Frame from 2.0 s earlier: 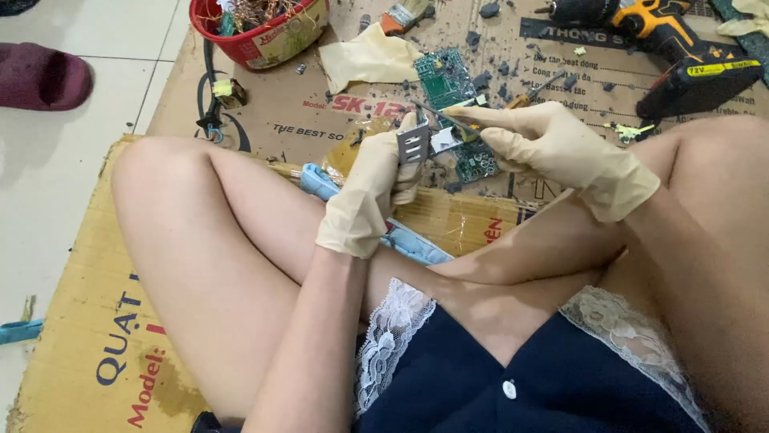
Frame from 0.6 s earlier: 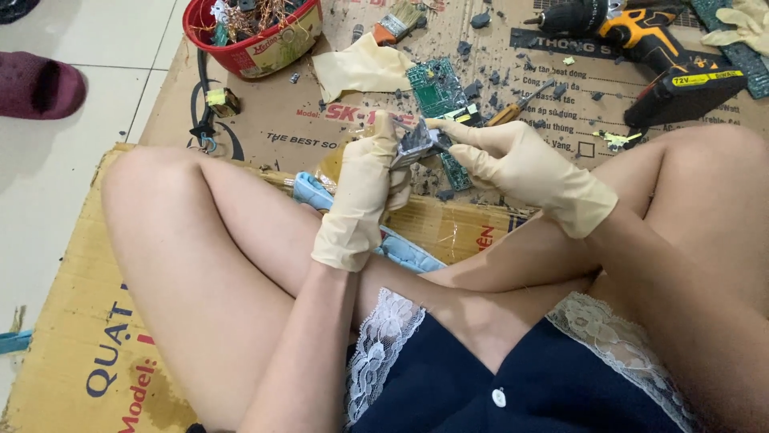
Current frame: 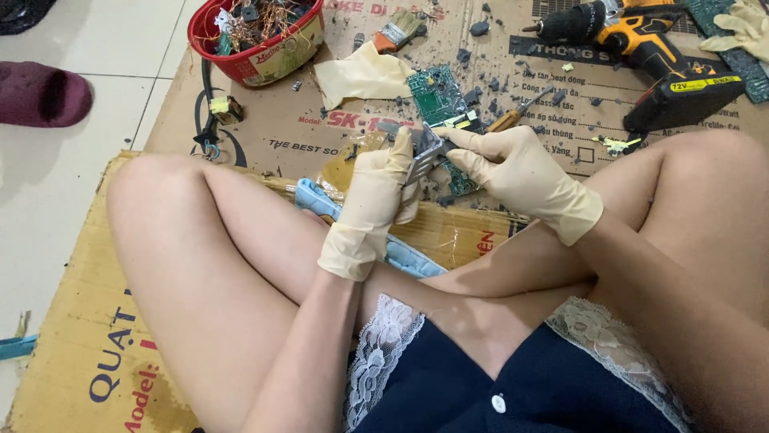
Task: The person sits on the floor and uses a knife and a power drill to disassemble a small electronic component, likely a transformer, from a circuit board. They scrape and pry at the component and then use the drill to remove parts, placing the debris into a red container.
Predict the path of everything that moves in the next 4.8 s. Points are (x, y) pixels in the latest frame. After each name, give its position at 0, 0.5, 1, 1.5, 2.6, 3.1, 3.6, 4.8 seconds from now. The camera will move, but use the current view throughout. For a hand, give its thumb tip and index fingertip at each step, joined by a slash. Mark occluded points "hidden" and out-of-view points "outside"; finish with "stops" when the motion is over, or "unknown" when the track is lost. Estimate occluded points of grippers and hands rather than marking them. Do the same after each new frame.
slotted metal heat sink: (424, 153) (430, 160) (406, 142) (422, 139) (416, 143) (408, 138) (434, 144) (414, 192)
yellow-handled knife: (483, 162) (491, 156) (505, 125) (480, 155) (468, 166) (502, 146) (499, 147) (536, 141)
flathead screwdriver: (519, 111) (519, 111) (519, 111) (519, 111) (519, 111) (519, 111) (519, 111) (519, 139)
left hand: (401, 126)/(407, 193) (427, 131)/(422, 182) (402, 123)/(420, 155) (401, 133)/(419, 145) (392, 129)/(414, 158) (401, 127)/(415, 152) (420, 132)/(423, 130) (405, 172)/(406, 166)
right hand: (455, 157)/(443, 128) (466, 154)/(450, 140) (494, 83)/(462, 100) (488, 114)/(463, 134) (472, 129)/(439, 142) (489, 99)/(446, 125) (480, 119)/(468, 149) (514, 128)/(521, 134)

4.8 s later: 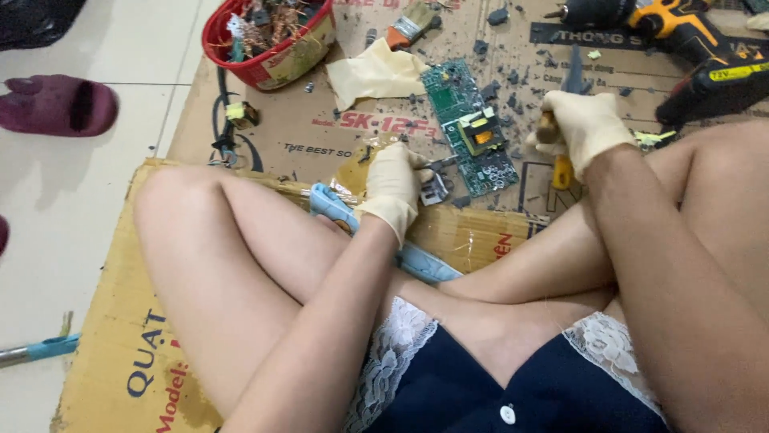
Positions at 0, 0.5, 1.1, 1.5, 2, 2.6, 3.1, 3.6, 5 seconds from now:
flathead screwdriver: (548, 121) (499, 172) (451, 139) (445, 126) (515, 132) (534, 133) (509, 157) (492, 170) (471, 190)
left hand: (424, 160)/(425, 154) (429, 150)/(429, 147) (427, 153)/(422, 157) (417, 159)/(421, 153) (440, 164)/(436, 157) (419, 142)/(412, 145) (414, 174)/(418, 160) (419, 175)/(416, 174) (407, 176)/(409, 182)
right hand: (544, 107)/(552, 113) (496, 181)/(496, 174) (466, 134)/(484, 146) (467, 137)/(473, 133) (512, 139)/(509, 169) (518, 135)/(507, 163) (500, 173)/(491, 173) (481, 192)/(478, 178) (456, 203)/(465, 212)

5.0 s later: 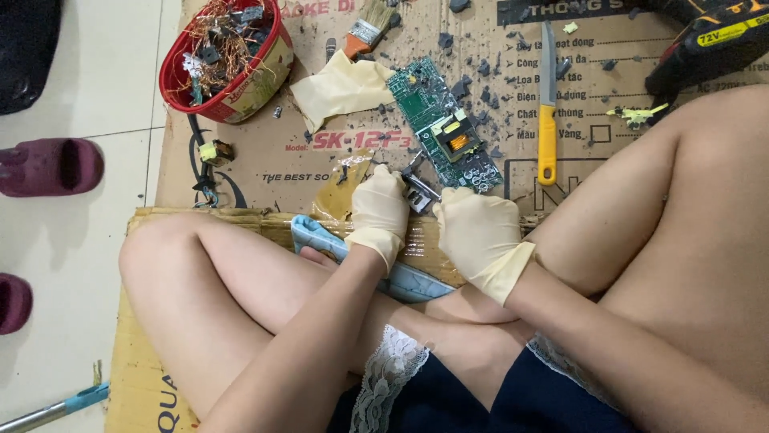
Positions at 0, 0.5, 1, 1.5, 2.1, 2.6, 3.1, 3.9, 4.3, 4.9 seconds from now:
slotted metal heat sink: (418, 185) (418, 183) (416, 186) (414, 183) (404, 175) (408, 174) (417, 171) (437, 172) (439, 177) (454, 188)
flathead screwdriver: (442, 206) (443, 200) (455, 185) (448, 190) (452, 190) (447, 189) (438, 192) (456, 186) (458, 198) (460, 216)
left hand: (390, 183)/(394, 189) (397, 182)/(398, 189) (396, 187)/(395, 187) (405, 179)/(398, 181) (385, 173)/(391, 171) (389, 173)/(397, 176) (395, 174)/(400, 182) (408, 155)/(415, 170) (417, 163)/(422, 178) (432, 180)/(437, 192)
right hand: (439, 210)/(450, 217) (437, 195)/(438, 219) (456, 183)/(448, 191) (445, 194)/(450, 197) (447, 196)/(452, 179) (441, 199)/(447, 186) (432, 204)/(453, 209) (449, 191)/(466, 197) (440, 188)/(461, 195) (453, 223)/(470, 217)

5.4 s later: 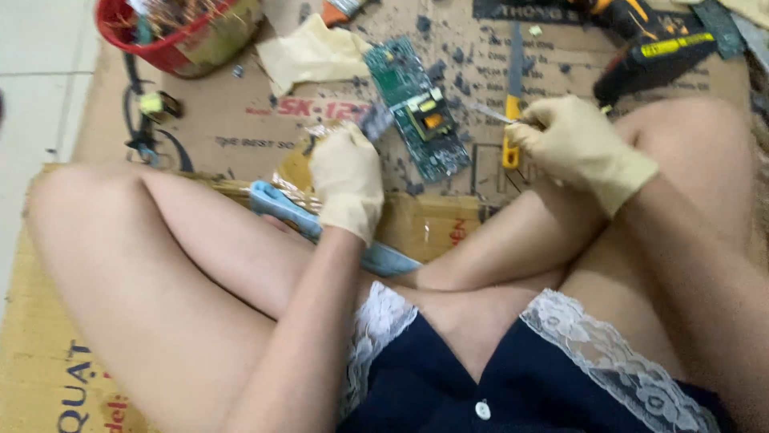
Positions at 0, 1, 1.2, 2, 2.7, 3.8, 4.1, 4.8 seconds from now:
slotted metal heat sink: (375, 121) (366, 174) (366, 179) (370, 177) (363, 185) (367, 187) (366, 186) (369, 178)
flathead screwdriver: (517, 123) (434, 177) (420, 185) (429, 168) (421, 170) (397, 191) (421, 165) (401, 153)
left hand: (382, 151)/(386, 164) (371, 187)/(366, 160) (368, 190)/(363, 167) (362, 179)/(361, 165) (356, 186)/(357, 174) (360, 193)/(354, 181) (362, 192)/(355, 182) (352, 176)/(351, 170)
right hand: (517, 129)/(518, 143) (438, 181)/(431, 181) (427, 190)/(415, 189) (430, 169)/(423, 172) (425, 167)/(422, 169) (396, 195)/(397, 194) (422, 169)/(420, 173) (404, 145)/(415, 168)

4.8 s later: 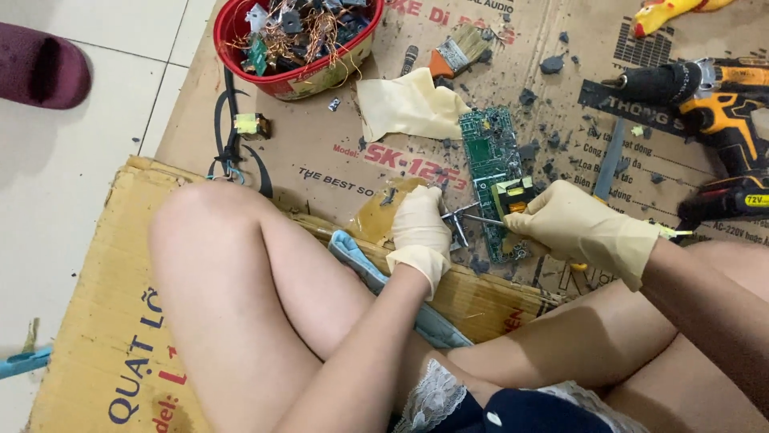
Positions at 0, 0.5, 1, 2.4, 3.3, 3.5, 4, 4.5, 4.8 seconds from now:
flathead screwdriver: (509, 225) (503, 221) (499, 223) (517, 216) (520, 220) (514, 219) (509, 221) (499, 250) (529, 234)
left hand: (437, 217)/(440, 211) (434, 222)/(438, 215) (433, 218)/(442, 216) (441, 226)/(445, 220) (431, 227)/(442, 217) (431, 225)/(440, 221) (429, 224)/(441, 220) (440, 232)/(442, 222) (438, 231)/(445, 223)
right hand: (516, 219)/(520, 246) (510, 218)/(514, 237) (484, 228)/(507, 244) (524, 207)/(522, 223) (522, 224)/(518, 240) (525, 222)/(516, 225) (522, 225)/(513, 227) (502, 255)/(498, 262) (494, 230)/(508, 263)

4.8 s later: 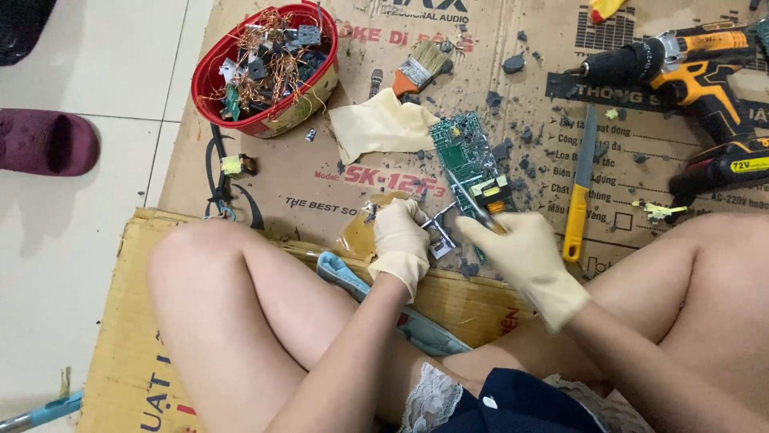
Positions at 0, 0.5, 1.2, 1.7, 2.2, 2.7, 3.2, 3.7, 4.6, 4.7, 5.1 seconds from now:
slotted metal heat sink: (439, 231) (453, 253) (502, 307) (549, 332) (532, 351) (517, 346) (518, 322) (512, 304) (450, 239) (449, 243) (435, 232)
flathead screwdriver: (493, 225) (490, 224) (559, 278) (634, 319) (606, 345) (561, 348) (584, 304) (637, 280) (585, 234) (586, 232) (507, 267)
left hand: (420, 234)/(424, 225) (446, 246)/(439, 237) (484, 288)/(474, 271) (522, 307)/(519, 288) (522, 329)/(513, 315) (512, 329)/(491, 316) (503, 299)/(485, 281) (516, 296)/(483, 272) (449, 231)/(440, 223) (433, 243)/(435, 226) (428, 241)/(437, 219)
right hand: (459, 226)/(477, 256) (455, 231)/(473, 245) (521, 293)/(532, 306) (588, 327)/(597, 345) (561, 340)/(581, 364) (522, 321)/(552, 352) (543, 303)/(563, 338) (630, 260)/(576, 266) (594, 229)/(545, 239) (605, 228)/(548, 239) (509, 264)/(504, 285)

